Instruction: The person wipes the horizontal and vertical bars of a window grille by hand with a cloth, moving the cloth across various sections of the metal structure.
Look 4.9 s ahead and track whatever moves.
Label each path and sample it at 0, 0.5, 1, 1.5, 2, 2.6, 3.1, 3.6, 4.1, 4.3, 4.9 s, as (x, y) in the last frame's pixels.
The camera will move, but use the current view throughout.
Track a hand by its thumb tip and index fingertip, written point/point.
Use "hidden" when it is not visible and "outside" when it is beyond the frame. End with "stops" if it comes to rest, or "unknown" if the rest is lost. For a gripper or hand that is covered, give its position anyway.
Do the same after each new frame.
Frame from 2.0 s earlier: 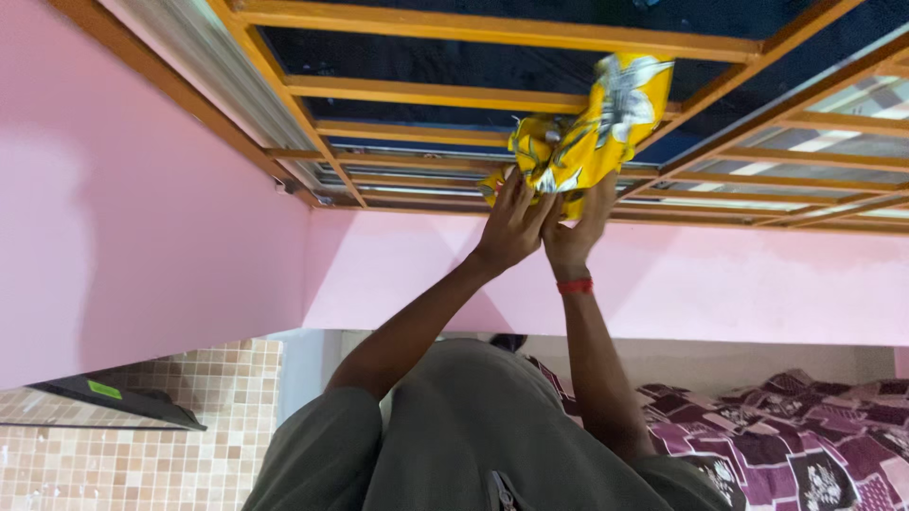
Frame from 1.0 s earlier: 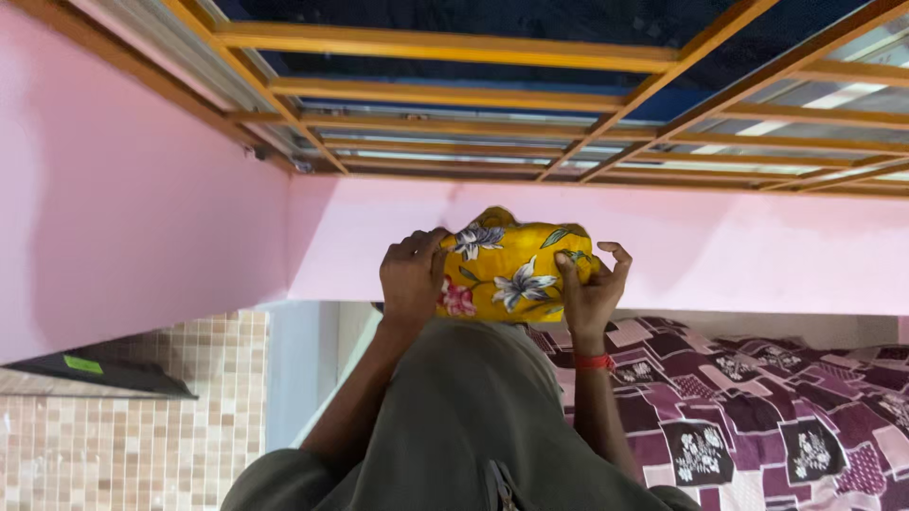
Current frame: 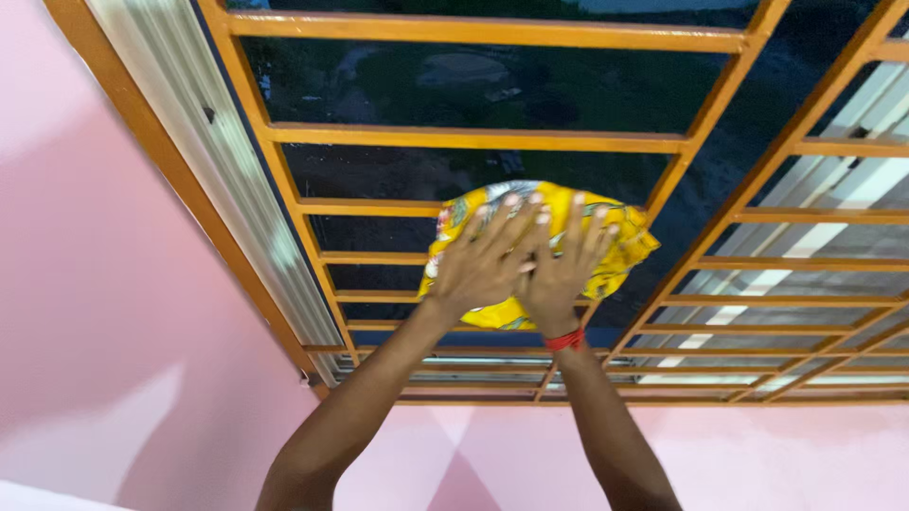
yellow floral cloth: (537, 248) (489, 255) (492, 263) (372, 244) (571, 239) (447, 238) (603, 241) (411, 237) (633, 321) (656, 340) (422, 285)
left hand: (534, 257)/(545, 216) (481, 258)/(475, 215) (471, 266)/(472, 231) (356, 241)/(342, 201) (561, 237)/(579, 201) (435, 239)/(425, 199) (597, 243)/(612, 206) (397, 235)/(382, 195) (610, 355)/(627, 326) (629, 366)/(649, 335) (408, 285)/(385, 253)
right hand: (524, 244)/(544, 206) (481, 260)/(492, 225) (479, 264)/(491, 230) (365, 252)/(368, 214) (565, 239)/(602, 202) (445, 246)/(450, 210) (597, 248)/(626, 212) (411, 241)/(408, 205) (635, 324)/(626, 295) (633, 341)/(652, 319) (414, 289)/(405, 262)

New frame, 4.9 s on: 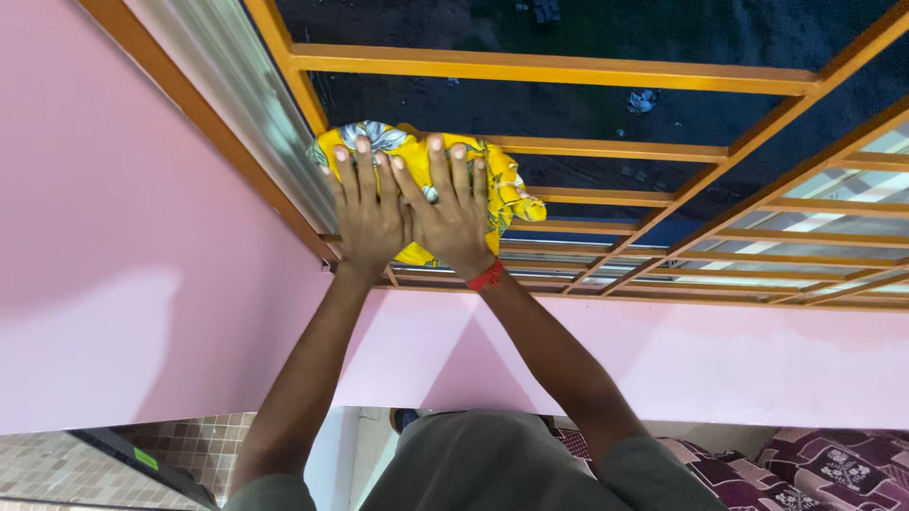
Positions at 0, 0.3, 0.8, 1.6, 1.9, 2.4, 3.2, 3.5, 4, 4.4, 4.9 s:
yellow floral cloth: (423, 187) (578, 190) (621, 197) (428, 206) (388, 183) (390, 244) (378, 219) (407, 251) (473, 334) (524, 263) (532, 240)
left hand: (409, 191)/(382, 154) (552, 204)/(548, 165) (596, 212)/(592, 175) (416, 243)/(400, 221) (371, 217)/(327, 193) (383, 275)/(380, 255) (382, 257)/(366, 233) (396, 300)/(354, 271) (478, 352)/(467, 309) (471, 271)/(454, 273) (525, 285)/(519, 275)
right hand: (415, 191)/(404, 160) (560, 202)/(576, 164) (606, 215)/(635, 179) (429, 243)/(420, 229) (360, 208)/(342, 190) (366, 278)/(348, 266) (366, 251)/(346, 236) (411, 293)/(387, 273) (492, 357)/(529, 291) (561, 281)/(599, 277) (519, 239)/(556, 220)

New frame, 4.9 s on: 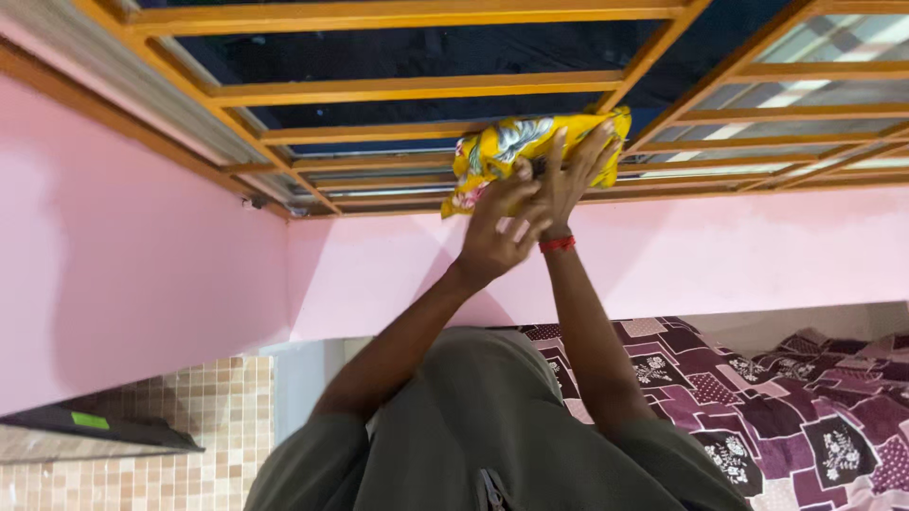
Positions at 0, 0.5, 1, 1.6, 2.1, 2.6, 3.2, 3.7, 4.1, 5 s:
yellow floral cloth: (537, 156) (524, 153) (437, 162) (565, 163) (432, 166) (599, 163) (453, 152) (479, 158) (562, 169) (505, 186)
left hand: (534, 204)/(527, 194) (476, 169)/(474, 137) (412, 182)/(407, 149) (511, 167)/(543, 146) (392, 182)/(390, 149) (567, 167)/(595, 142) (413, 186)/(412, 150) (443, 200)/(448, 157) (508, 182)/(490, 166) (461, 181)/(442, 163)
right hand: (523, 157)/(563, 129) (487, 152)/(510, 126) (422, 180)/(430, 148) (550, 187)/(580, 152) (430, 184)/(435, 154) (592, 190)/(632, 153) (438, 182)/(454, 152) (480, 192)/(480, 160) (578, 197)/(632, 164) (537, 174)/(583, 148)

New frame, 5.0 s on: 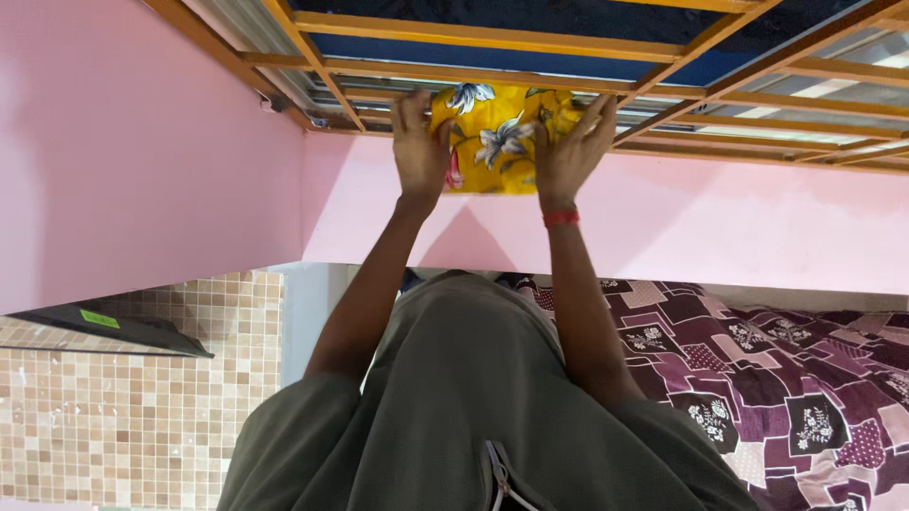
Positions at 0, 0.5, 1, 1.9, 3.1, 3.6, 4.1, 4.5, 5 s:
yellow floral cloth: (500, 138) (403, 179) (652, 223) (837, 70) (797, 149) (877, 128) outside (853, 130) (780, 123)
left hand: (453, 127)/(434, 104) (357, 191)/(352, 164) (580, 227)/(593, 188) (716, 122)/(796, 69) (724, 142)/(739, 125) (771, 117)/(834, 66) (891, 109)/outside (797, 153)/(840, 103) (734, 135)/(745, 83)
right hand: (534, 129)/(586, 104) (446, 192)/(430, 149) (717, 205)/(762, 207) (786, 112)/(858, 66) (857, 157)/(889, 126) outside outside (894, 100)/outside (823, 89)/(845, 68)

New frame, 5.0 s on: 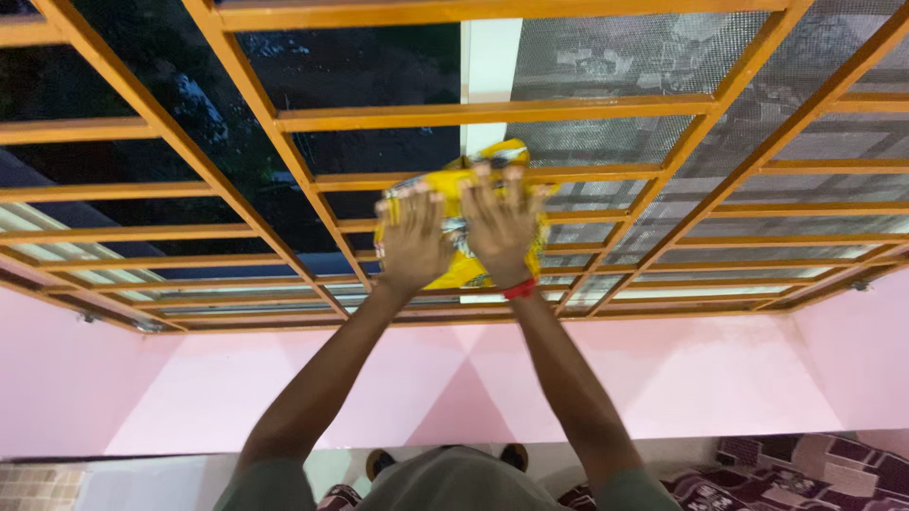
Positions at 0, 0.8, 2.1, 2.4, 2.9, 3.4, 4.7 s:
yellow floral cloth: (463, 220) (377, 211) (418, 220) (401, 251) (401, 230) (405, 277) (415, 266)
left hand: (452, 232)/(436, 194) (349, 236)/(311, 207) (377, 250)/(370, 233) (372, 292)/(349, 261) (370, 247)/(367, 229) (386, 299)/(373, 267) (385, 296)/(381, 273)
right hand: (475, 195)/(464, 180) (375, 203)/(367, 184) (401, 250)/(393, 239) (413, 281)/(398, 263) (384, 243)/(378, 227) (412, 286)/(407, 265) (402, 283)/(399, 263)

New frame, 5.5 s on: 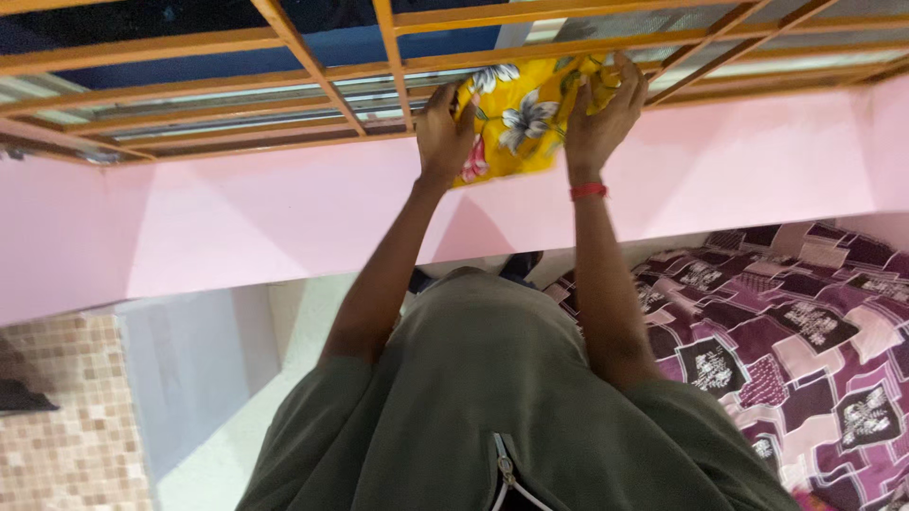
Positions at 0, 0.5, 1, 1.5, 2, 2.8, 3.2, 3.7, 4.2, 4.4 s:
yellow floral cloth: (525, 116) (490, 119) (487, 115) (506, 114) (559, 119) (498, 134) (533, 125) (491, 135) (435, 151) (460, 170)
left hand: (471, 104)/(464, 89) (479, 131)/(482, 87) (467, 134)/(471, 89) (502, 148)/(496, 88) (507, 122)/(490, 94) (477, 138)/(474, 99) (520, 150)/(524, 95) (474, 146)/(471, 107) (401, 155)/(370, 132) (426, 170)/(408, 148)
right hand: (590, 87)/(619, 73) (491, 127)/(495, 87) (487, 127)/(496, 83) (509, 119)/(511, 79) (579, 126)/(620, 98) (517, 112)/(523, 87) (545, 119)/(555, 79) (494, 125)/(501, 93) (467, 145)/(461, 104) (493, 155)/(497, 125)

